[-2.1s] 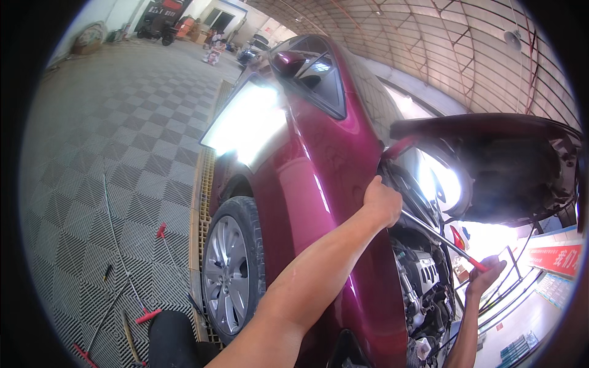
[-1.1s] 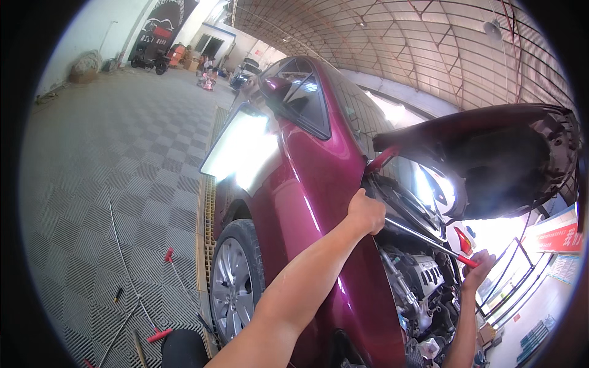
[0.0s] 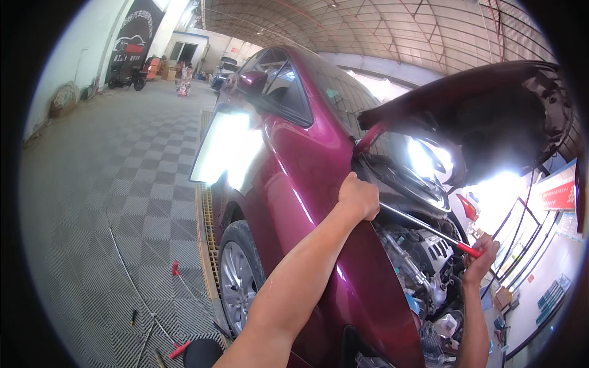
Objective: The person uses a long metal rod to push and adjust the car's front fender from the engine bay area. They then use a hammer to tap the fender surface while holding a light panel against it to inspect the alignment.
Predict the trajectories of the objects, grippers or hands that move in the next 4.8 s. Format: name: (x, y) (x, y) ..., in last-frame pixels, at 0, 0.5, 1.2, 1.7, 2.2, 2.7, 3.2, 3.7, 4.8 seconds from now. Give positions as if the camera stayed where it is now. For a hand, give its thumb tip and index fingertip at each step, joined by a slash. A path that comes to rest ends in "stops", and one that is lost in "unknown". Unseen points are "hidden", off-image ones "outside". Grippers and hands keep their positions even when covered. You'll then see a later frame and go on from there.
right hand: (496, 241)/(478, 252) (498, 242)/(477, 252) (490, 241)/(473, 253) (502, 236)/(482, 250) (503, 234)/(483, 245) (501, 238)/(489, 246) (504, 235)/(484, 249) (501, 233)/(480, 248) (497, 234)/(478, 249)

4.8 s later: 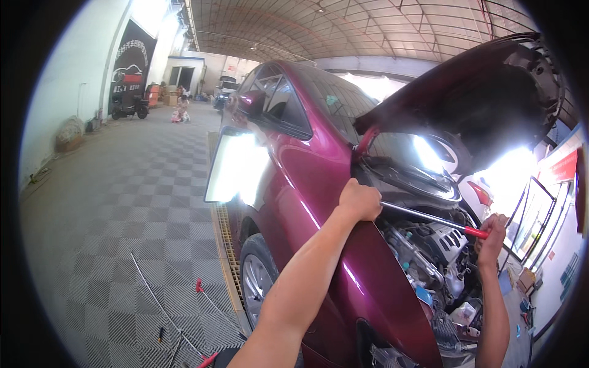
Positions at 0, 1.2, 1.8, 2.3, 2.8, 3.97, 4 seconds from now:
right hand: (502, 219)/(486, 237) (500, 219)/(485, 235) (499, 227)/(481, 241) (496, 223)/(479, 237) (483, 218)/(475, 232) (502, 224)/(484, 238) (502, 224)/(484, 237)

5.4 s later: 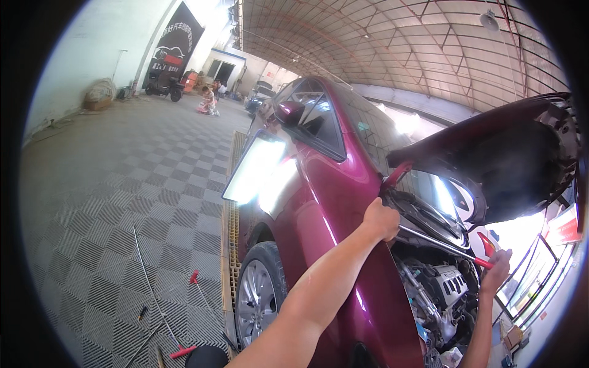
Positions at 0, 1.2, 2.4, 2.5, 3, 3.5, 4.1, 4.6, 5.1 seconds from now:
thick steel rod with red handle: (445, 246) (435, 273) (447, 268) (447, 268) (443, 267) (438, 259) (445, 247) (446, 243) (446, 239)
left hand: (391, 227)/(383, 226) (382, 244)/(374, 235) (397, 237)/(395, 234) (396, 236)/(394, 232) (392, 237)/(388, 234) (386, 230)/(379, 228) (392, 225)/(387, 222) (392, 226)/(385, 223) (399, 226)/(388, 222)
right hand: (509, 250)/(493, 263) (495, 294)/(476, 301) (516, 284)/(495, 298) (518, 281)/(496, 298) (514, 282)/(493, 298) (506, 279)/(488, 288) (516, 260)/(499, 269) (519, 249)/(503, 259) (522, 244)/(503, 256)

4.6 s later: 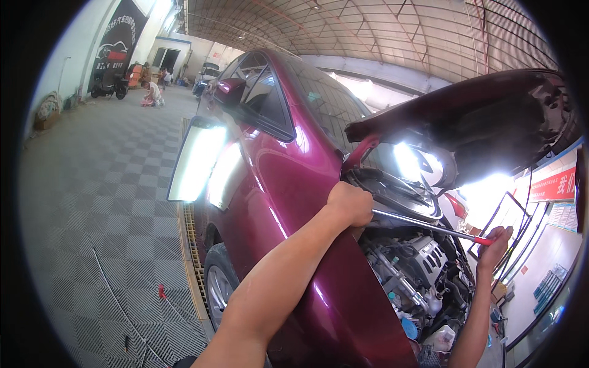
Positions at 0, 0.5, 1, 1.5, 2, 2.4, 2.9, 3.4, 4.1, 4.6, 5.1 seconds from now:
left hand: (366, 213)/(357, 209) (374, 213)/(360, 207) (379, 217)/(361, 211) (371, 213)/(359, 209) (362, 212)/(352, 209) (362, 211)/(351, 209) (359, 213)/(355, 212) (360, 207)/(352, 207) (359, 211)/(350, 212) (363, 213)/(353, 210) (366, 213)/(355, 210)
right hand: (510, 229)/(493, 239) (515, 225)/(494, 237) (515, 227)/(496, 238) (511, 221)/(494, 236) (506, 238)/(488, 251) (504, 241)/(486, 247) (509, 244)/(489, 246) (507, 230)/(488, 239) (505, 237)/(486, 245) stops

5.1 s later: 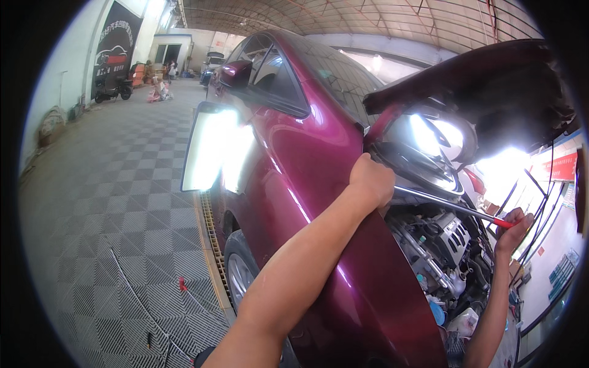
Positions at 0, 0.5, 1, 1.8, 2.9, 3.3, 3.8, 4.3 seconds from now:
thick steel rod with red handle: (452, 205) (448, 214) (449, 212) (447, 210) (453, 218) (451, 215) (450, 218) (448, 213)
right hand: (531, 214)/(512, 221) (528, 226)/(509, 233) (526, 223)/(507, 234) (525, 222)/(505, 230) (524, 231)/(510, 236) (525, 228)/(509, 235) (521, 233)/(504, 239) (525, 223)/(507, 234)

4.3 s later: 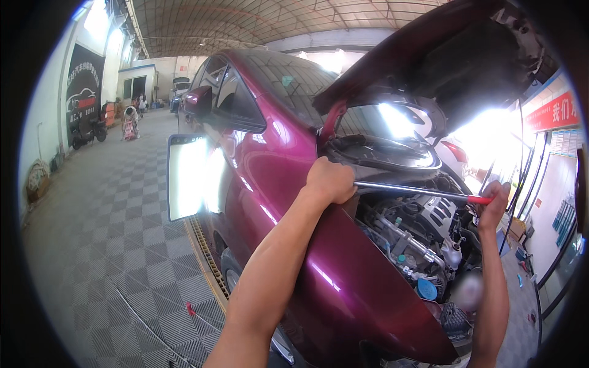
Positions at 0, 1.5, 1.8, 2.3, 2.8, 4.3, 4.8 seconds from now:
thick steel rod with red handle: (421, 191) (422, 195) (427, 195) (427, 239) (423, 266) hidden hidden
left hand: (352, 187)/(341, 186) (360, 189)/(345, 186) (361, 191)/(348, 187) (353, 209)/(352, 198) (339, 209)/(341, 192) outside outside
right hand: (506, 184)/(489, 199) (507, 189)/(488, 203) (507, 189)/(490, 201) (503, 248)/(483, 256) (489, 298)/(468, 286) unknown

